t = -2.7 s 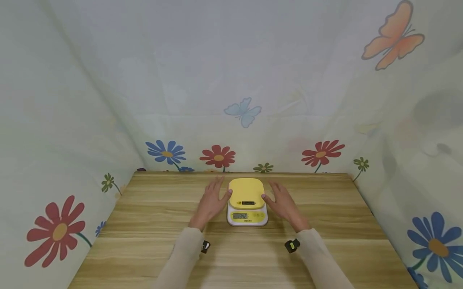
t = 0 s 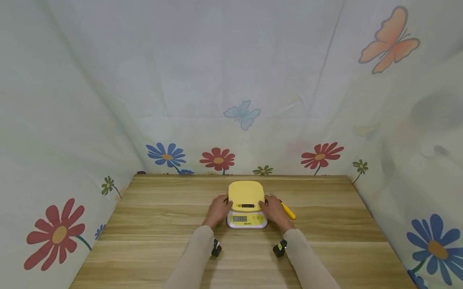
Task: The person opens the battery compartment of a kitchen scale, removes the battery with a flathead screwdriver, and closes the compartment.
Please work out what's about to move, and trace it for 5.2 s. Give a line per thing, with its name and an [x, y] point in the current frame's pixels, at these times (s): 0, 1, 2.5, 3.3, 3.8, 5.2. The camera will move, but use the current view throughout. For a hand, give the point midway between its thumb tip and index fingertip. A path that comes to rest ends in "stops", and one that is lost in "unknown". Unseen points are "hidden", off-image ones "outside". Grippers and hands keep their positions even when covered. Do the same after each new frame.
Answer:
yellow and white kitchen scale: [247, 205] [247, 203] [247, 196] [248, 191] stops
left hand: [226, 196] [226, 194] [226, 190] [226, 186] [226, 183] [225, 188]
right hand: [257, 197] [259, 195] [260, 191] [262, 186] [261, 184] [262, 191]

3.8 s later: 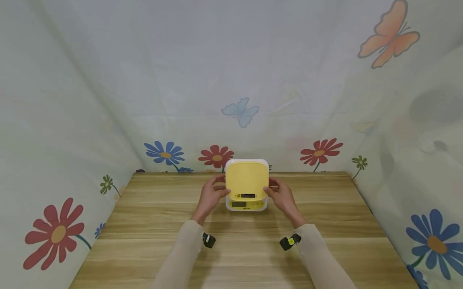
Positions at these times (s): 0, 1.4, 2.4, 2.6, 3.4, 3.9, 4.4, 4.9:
yellow and white kitchen scale: [247, 185] [248, 187] [248, 192] [248, 193] [248, 197] [249, 199] stops
left hand: [225, 181] [224, 186] [224, 192] [225, 192] [226, 196] stops
right hand: [260, 181] [261, 188] [260, 193] [261, 194] [261, 197] stops

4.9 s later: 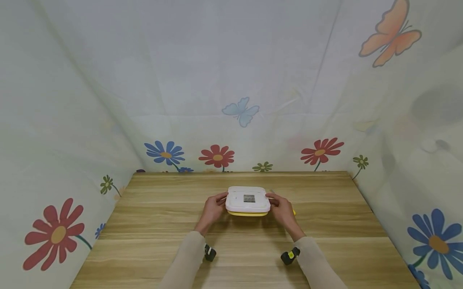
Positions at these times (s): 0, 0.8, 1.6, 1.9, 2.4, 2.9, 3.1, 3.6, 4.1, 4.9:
left hand: [224, 198] [224, 197] [225, 199] [225, 200] [226, 200] [223, 190] [225, 187] [227, 179] [228, 181] [226, 186]
right hand: [262, 199] [260, 199] [260, 202] [261, 203] [261, 204] [262, 211] [261, 215] [261, 220] [261, 220] [266, 219]

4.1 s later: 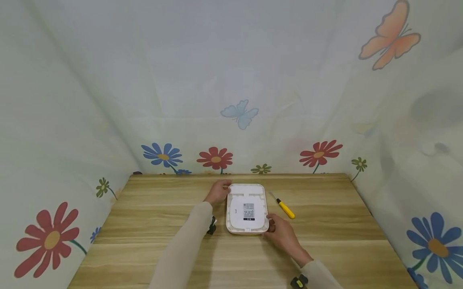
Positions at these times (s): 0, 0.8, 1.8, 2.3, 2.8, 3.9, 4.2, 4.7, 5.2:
small white battery cover: [239, 211] [242, 213] [243, 216] [245, 215] [247, 215] [250, 213] stops
left hand: [227, 184] [225, 188] [219, 195] [218, 199] [217, 203] [216, 209] [216, 212] [218, 215] [214, 209]
right hand: [259, 223] [265, 222] [267, 216] [267, 211] [268, 206] [266, 198] [266, 196] stops

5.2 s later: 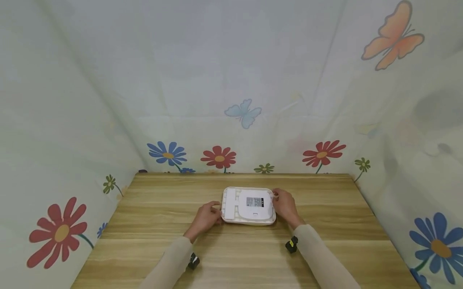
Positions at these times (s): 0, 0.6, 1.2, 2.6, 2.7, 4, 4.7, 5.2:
right hand: [268, 193] [258, 195] [247, 204] [246, 210] [246, 210] [242, 209] [245, 208] [246, 209]

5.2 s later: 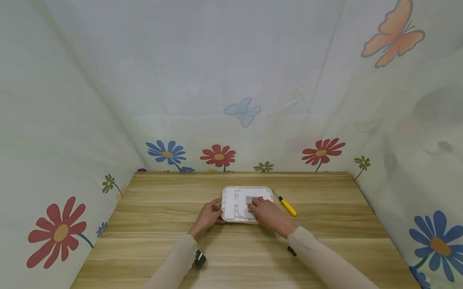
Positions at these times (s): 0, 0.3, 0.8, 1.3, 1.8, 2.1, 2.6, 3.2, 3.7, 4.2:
small white battery cover: hidden [252, 209] [253, 207] [253, 205] [255, 202] [259, 200] [265, 193] [275, 184] [281, 180] [287, 181]
right hand: [246, 208] [247, 208] [249, 207] [250, 205] [252, 202] [255, 200] [262, 193] [271, 184] [277, 181] [282, 181]

